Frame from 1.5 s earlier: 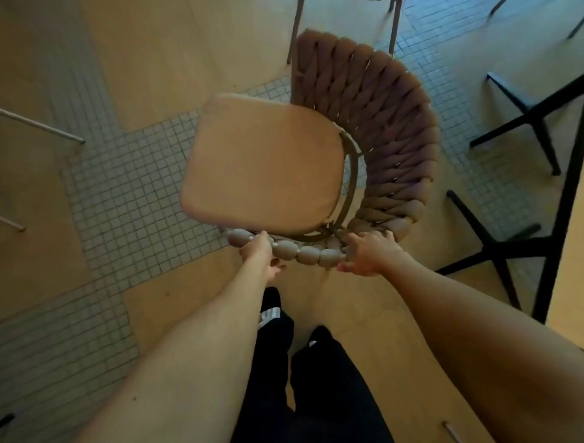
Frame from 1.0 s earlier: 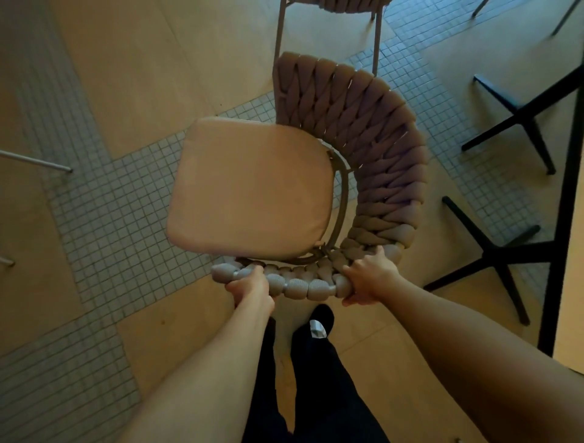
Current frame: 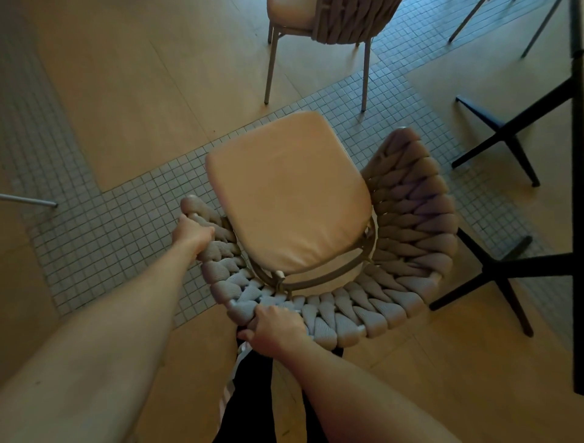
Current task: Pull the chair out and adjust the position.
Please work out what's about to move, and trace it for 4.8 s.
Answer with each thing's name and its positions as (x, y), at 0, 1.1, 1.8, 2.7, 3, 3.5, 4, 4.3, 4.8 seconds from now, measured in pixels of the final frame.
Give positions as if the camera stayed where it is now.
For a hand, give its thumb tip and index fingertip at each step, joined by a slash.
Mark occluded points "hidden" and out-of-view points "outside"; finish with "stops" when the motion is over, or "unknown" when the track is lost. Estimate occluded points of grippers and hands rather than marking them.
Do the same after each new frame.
woven-back chair with metal legs: (319, 224) (307, 227) (314, 222) (323, 212) (323, 210) (322, 211) (318, 200) (312, 197) (313, 196)
beige seat cushion: (287, 190) (286, 191) (311, 185) (359, 198) (359, 199) (359, 200) (359, 215) (352, 219) (354, 220)
left hand: (212, 229)/(188, 218) (365, 340)/(366, 306) (300, 313)/(313, 307) (272, 300)/(271, 281) (324, 336)/(323, 314) (331, 314)/(339, 306) (252, 271)/(262, 267) (225, 250)/(235, 243) (224, 253)/(238, 226)
right hand: (241, 332)/(261, 317) (443, 270)/(423, 242) (404, 310)/(401, 280) (362, 340)/(364, 306) (409, 323)/(406, 287) (409, 310)/(414, 285) (321, 311)/(339, 295) (291, 300)/(312, 288) (272, 302)/(299, 280)

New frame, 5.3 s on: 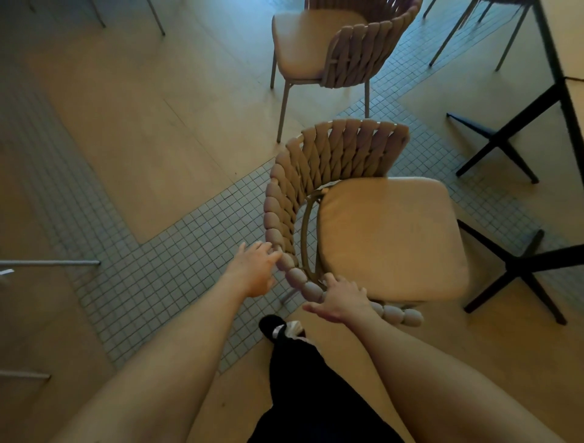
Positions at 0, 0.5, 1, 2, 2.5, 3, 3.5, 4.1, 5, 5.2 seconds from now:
woven-back chair with metal legs: (360, 227) (360, 227) (360, 227) (352, 221) (388, 220) (432, 219) (454, 221) (451, 222) (443, 222) (438, 221)
beige seat cushion: (391, 239) (391, 239) (391, 239) (384, 226) (418, 220) (466, 213) (495, 207) (498, 203) (484, 228) (467, 225)
left hand: (275, 276)/(282, 248) (253, 226)/(267, 201) (262, 189)/(284, 173) (279, 173)/(292, 181) (319, 170)/(332, 178) (372, 166)/(383, 174) (397, 168)/(405, 174) (419, 190)/(428, 194) (420, 220)/(418, 224) (407, 215)/(406, 218)
right hand: (302, 303)/(325, 281) (272, 264)/(306, 255) (262, 232)/(298, 239) (265, 214)/(282, 232) (309, 209)/(325, 226) (364, 204)/(377, 221) (390, 206)/(403, 223) (390, 204)/(406, 223) (384, 205)/(394, 229) (386, 205)/(395, 228)

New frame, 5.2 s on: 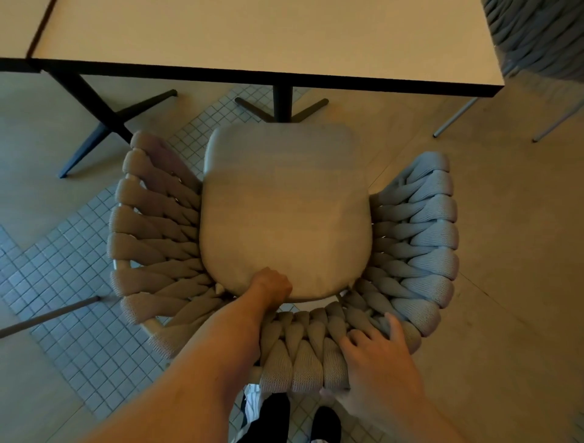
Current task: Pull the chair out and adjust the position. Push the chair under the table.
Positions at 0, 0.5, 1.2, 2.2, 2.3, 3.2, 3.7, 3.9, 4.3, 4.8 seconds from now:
woven-back chair with metal legs: (285, 248) (290, 244) (289, 224) (289, 224) (289, 224) (289, 224) hidden hidden hidden hidden
left hand: (276, 290)/(277, 286) (278, 321)/(263, 322) (267, 383)/(251, 342) outside outside outside outside outside outside outside
right hand: (319, 394)/(347, 357) (317, 395)/(344, 353) (326, 390)/(343, 353) outside/(10, 409) outside outside outside outside outside outside

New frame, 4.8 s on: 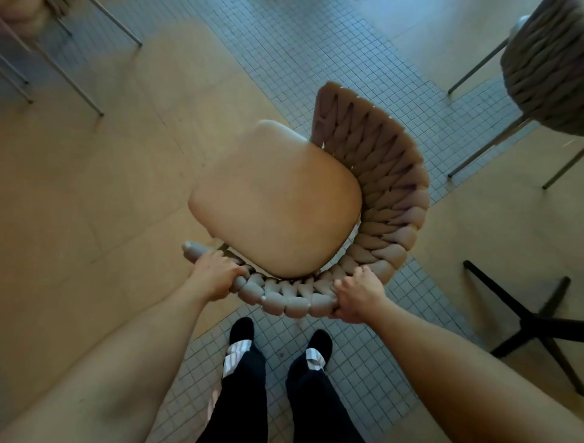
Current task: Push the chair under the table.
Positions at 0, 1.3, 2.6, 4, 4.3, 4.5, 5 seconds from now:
woven-back chair with beige seat: (310, 203) (302, 211) (302, 213) (301, 205) (300, 204) (298, 210) (295, 227)
left hand: (231, 282)/(244, 278) (277, 318)/(271, 283) (230, 263)/(251, 257) (243, 307)/(254, 279) (254, 288)/(271, 288) (247, 290)/(260, 290) (208, 276)/(228, 282)
right hand: (328, 311)/(344, 289) (376, 290)/(355, 259) (351, 293)/(360, 277) (332, 316)/(342, 286) (346, 309)/(365, 287) (334, 317)/(359, 300) (282, 344)/(313, 331)

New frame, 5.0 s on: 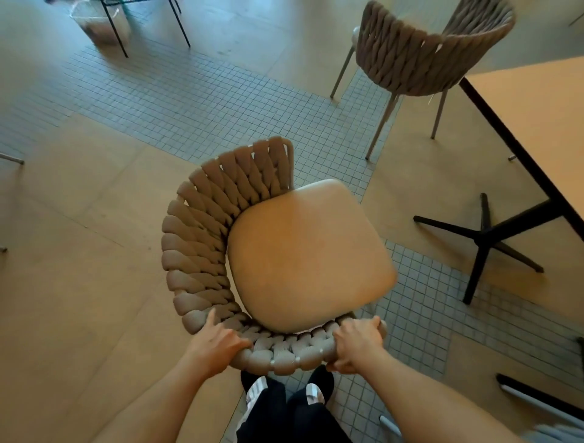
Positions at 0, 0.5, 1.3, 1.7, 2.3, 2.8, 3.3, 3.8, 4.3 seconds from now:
woven-back chair with beige seat: (276, 258) (278, 258) (278, 253) (278, 253) (278, 253) (278, 253) (279, 256) (292, 258) (344, 258)
left hand: (227, 344)/(248, 339) (209, 334)/(225, 325) (229, 294)/(234, 276) (222, 284)/(234, 267) (202, 276)/(221, 260) (155, 256)/(193, 237) (170, 230)/(196, 230) (184, 224)/(204, 226) (250, 222)/(264, 222)
right hand: (328, 363)/(346, 336) (307, 375)/(324, 347) (252, 337)/(292, 317) (216, 327)/(265, 322) (177, 318)/(226, 329) (134, 301)/(186, 313) (162, 286)/(195, 294) (183, 288)/(203, 291) (260, 285)/(275, 286)

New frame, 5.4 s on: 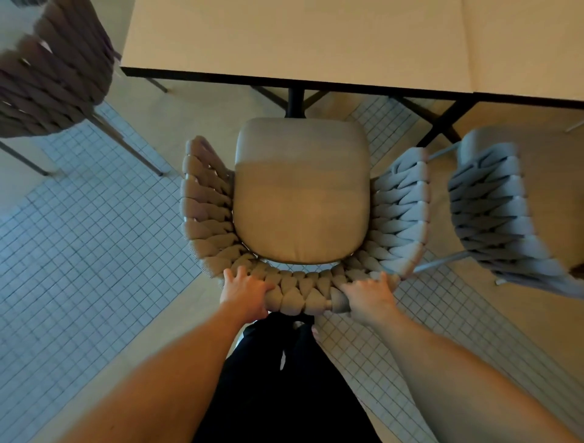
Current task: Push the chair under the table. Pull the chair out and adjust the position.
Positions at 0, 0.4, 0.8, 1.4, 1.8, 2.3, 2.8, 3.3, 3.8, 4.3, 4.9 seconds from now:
woven-back chair with beige seat: (304, 215) (305, 210) (312, 189) stops
woven-back chair with pale seat: (50, 73) (50, 73) (50, 73) (50, 73) (50, 73) (50, 73) (50, 73) (57, 55) (83, 67) (98, 77) (102, 83)
left hand: (267, 307)/(272, 286) (281, 300)/(269, 277) (260, 287)/(252, 265) (151, 307)/(131, 287) (32, 298)/(18, 280) outside outside outside outside outside outside
right hand: (349, 307)/(344, 293) (335, 317)/(340, 286) (314, 306)/(321, 269) (203, 304)/(208, 255) (87, 285)/(100, 236) outside/(18, 187) outside outside/(2, 24) (41, 56)/(52, 49) outside/(2, 76) outside

